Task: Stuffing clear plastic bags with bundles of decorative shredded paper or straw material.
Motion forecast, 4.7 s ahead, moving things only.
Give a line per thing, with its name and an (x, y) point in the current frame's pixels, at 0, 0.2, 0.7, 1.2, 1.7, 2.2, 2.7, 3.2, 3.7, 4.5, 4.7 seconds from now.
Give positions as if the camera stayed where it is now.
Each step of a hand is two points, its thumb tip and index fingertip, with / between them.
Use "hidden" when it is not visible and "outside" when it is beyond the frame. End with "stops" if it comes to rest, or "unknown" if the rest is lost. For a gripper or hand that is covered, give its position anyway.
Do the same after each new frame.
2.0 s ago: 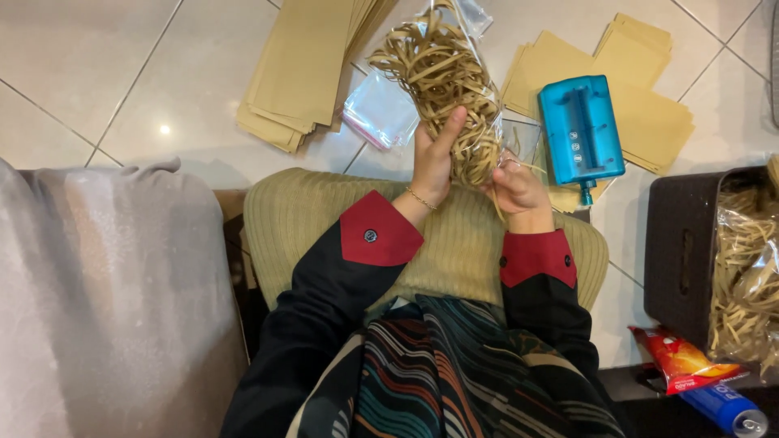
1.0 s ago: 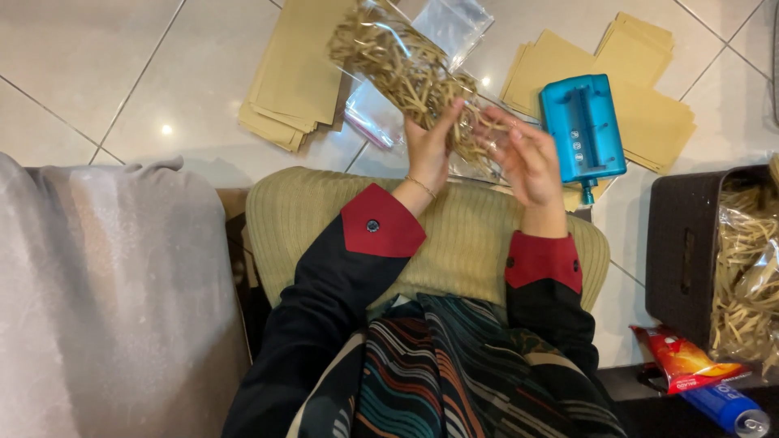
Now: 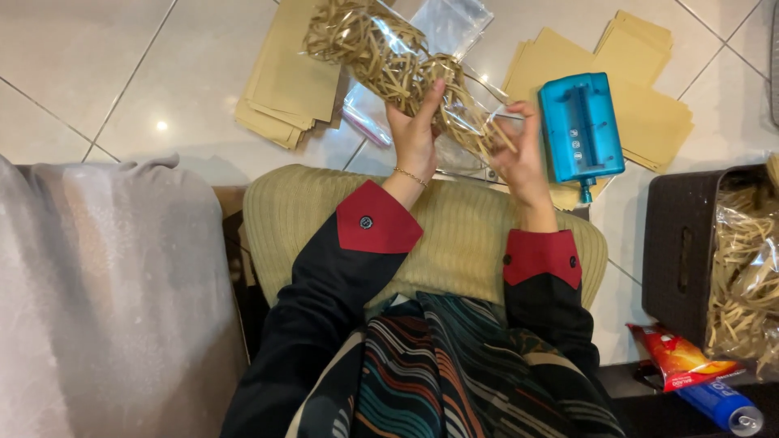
clear plastic bag of shredded brown paper: (399, 71) (388, 68) (415, 71) (397, 68) (402, 61) (418, 74) (396, 76) (343, 57) (322, 33) (364, 65) (409, 132)
left hand: (439, 86)/(406, 68) (432, 82)/(395, 67) (485, 108)/(441, 77) (451, 89)/(427, 87) (463, 88)/(437, 88) (489, 120)/(458, 101) (471, 100)/(436, 89) (388, 58)/(390, 61) (357, 42)/(367, 26) (411, 70)/(420, 84) (474, 167)/(456, 132)
right hand: (491, 160)/(508, 114) (470, 154)/(497, 125) (506, 148)/(490, 97) (511, 120)/(528, 99) (478, 138)/(473, 138) (478, 141)/(471, 108) (503, 139)/(497, 124) (551, 109)/(551, 103) (471, 95)/(472, 86) (456, 82)/(472, 82) (463, 160)/(482, 150)

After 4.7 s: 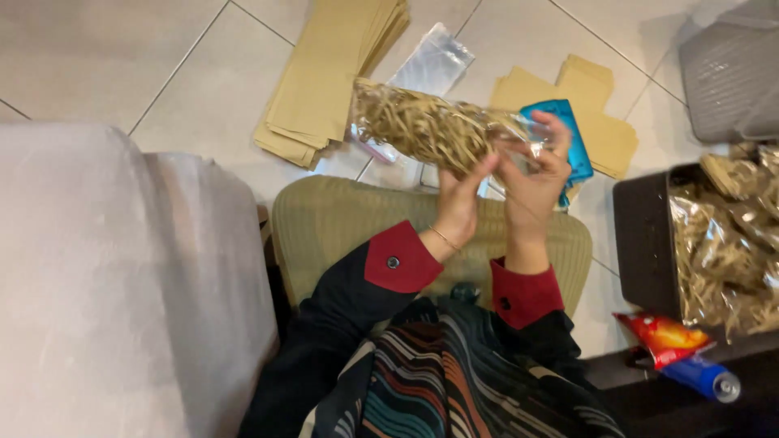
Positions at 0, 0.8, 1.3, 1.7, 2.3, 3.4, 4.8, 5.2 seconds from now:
clear plastic bag of shredded brown paper: (438, 129) (508, 225) (343, 89) (351, 108) (406, 218) (395, 110) (398, 105) (493, 150)
clear rectangular plastic container: (469, 178) (469, 178) (464, 189) (466, 168) (469, 145) (476, 150) stops
left hand: (496, 152)/(470, 132) (521, 228)/(513, 203) (316, 83)/(316, 80) (344, 110)/(335, 103) (413, 233)/(391, 184) (383, 105)/(383, 94) (385, 100)/(380, 81) (490, 155)/(476, 126)
right hand: (488, 146)/(503, 137) (559, 238)/(539, 236) (514, 176)/(482, 165) (497, 138)/(479, 134) (497, 156)/(496, 147) (445, 154)/(444, 156) (448, 152)/(453, 152) (602, 177)/(605, 189)

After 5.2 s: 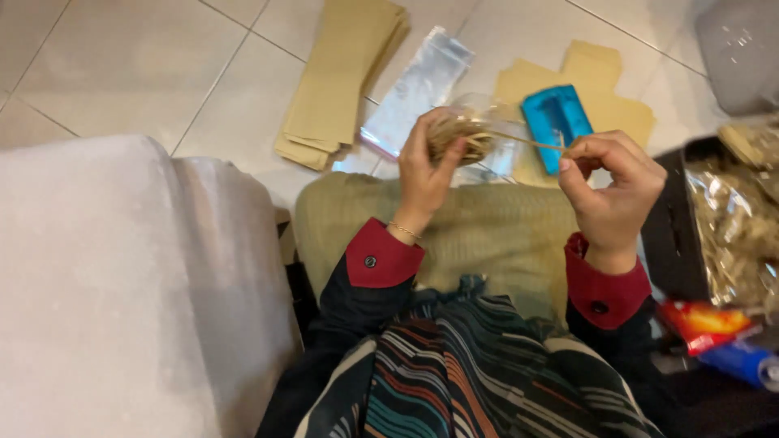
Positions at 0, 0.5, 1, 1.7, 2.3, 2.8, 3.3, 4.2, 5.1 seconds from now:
clear plastic bag of shredded brown paper: (463, 134) (618, 285) (594, 294) (520, 289) (513, 288) (507, 282) (500, 281) (484, 246) (471, 209)
left hand: (459, 138)/(448, 114) (618, 291)/(617, 253) (595, 301)/(597, 264) (515, 270)/(523, 251) (510, 266)/(519, 242) (511, 263)/(522, 245) (508, 249)/(522, 245) (468, 204)/(480, 194) (432, 162)/(439, 159)
right hand: (563, 150)/(568, 161) (675, 266)/(671, 272) (598, 283)/(598, 290) (555, 257)/(553, 253) (574, 243)/(588, 231) (543, 265)/(546, 261) (532, 252)/(543, 253) (648, 159)/(645, 163) outside

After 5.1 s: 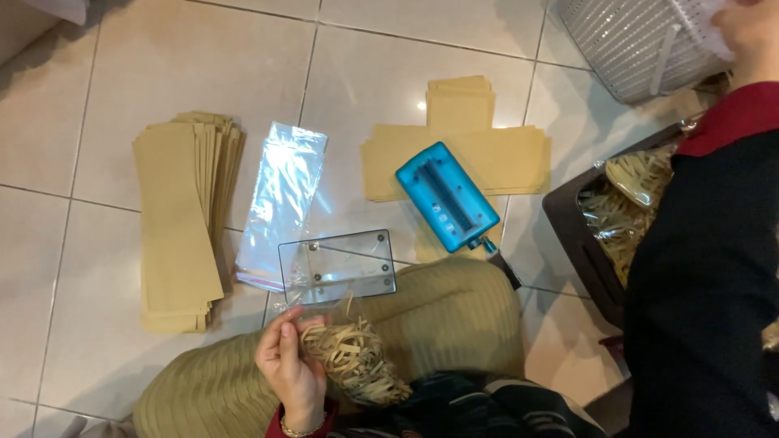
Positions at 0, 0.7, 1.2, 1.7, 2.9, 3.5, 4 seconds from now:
clear plastic bag of shredded brown paper: (353, 358) (363, 361) (364, 373) outside outside outside outside
left hand: (287, 324)/(298, 312) (292, 323)/(304, 308) (292, 336)/(303, 319) (306, 410)/(314, 388) outside outside outside
right hand: (714, 13)/(737, 6) (720, 67)/outside (713, 60)/(696, 92) (438, 397)/(438, 354) outside (414, 434)/outside outside

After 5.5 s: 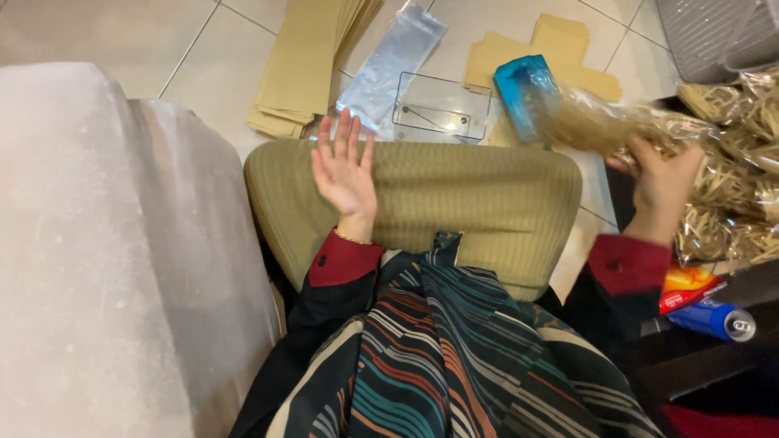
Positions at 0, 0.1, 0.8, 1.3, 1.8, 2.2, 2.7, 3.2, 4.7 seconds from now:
clear plastic bag of shredded brown paper: (609, 124) (668, 138) (424, 136) (424, 166) (435, 176) (449, 181) (494, 145) outside outside
left hand: (315, 151)/(328, 119) (315, 149)/(330, 119) (419, 155)/(406, 132) (390, 117)/(394, 117) (418, 140)/(405, 130) (410, 137)/(422, 130) (416, 133)/(412, 111) (333, 108)/(340, 92) (337, 112)/(343, 104)
right hand: (656, 138)/(666, 133) (654, 139)/(681, 136) (438, 239)/(447, 201) (455, 221)/(464, 179) (467, 215)/(474, 171) (463, 213)/(478, 161) (504, 197)/(532, 147) outside outside

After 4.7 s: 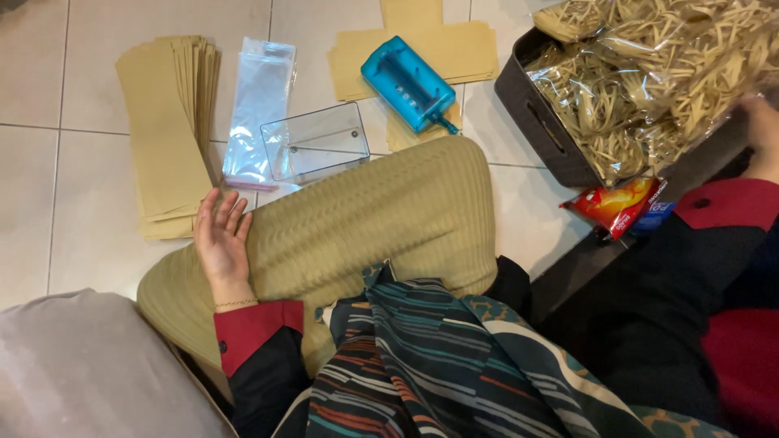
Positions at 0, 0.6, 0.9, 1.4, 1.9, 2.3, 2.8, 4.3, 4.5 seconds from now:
clear plastic bag of shredded brown paper: (694, 61) (694, 61) (694, 61) (694, 61) (694, 61) (694, 61) (694, 61) hidden outside
dark brown basket of filled bags: (615, 91) (615, 91) (615, 91) (615, 91) (615, 91) (615, 91) (615, 91) hidden outside
left hand: (207, 208)/(216, 192) (211, 209)/(219, 193) (215, 208)/(223, 191) (254, 167)/(240, 151) (280, 174)/(278, 168) (267, 165)/(256, 155) (253, 169)/(246, 154) (253, 156)/(244, 143) (240, 154)/(233, 142)
right hand: (746, 93)/(755, 80) (580, 27)/outside (608, 27)/outside (391, 122)/(407, 66) (386, 121)/(406, 55) (566, 105)/(584, 90) (671, 141)/(668, 143) unknown

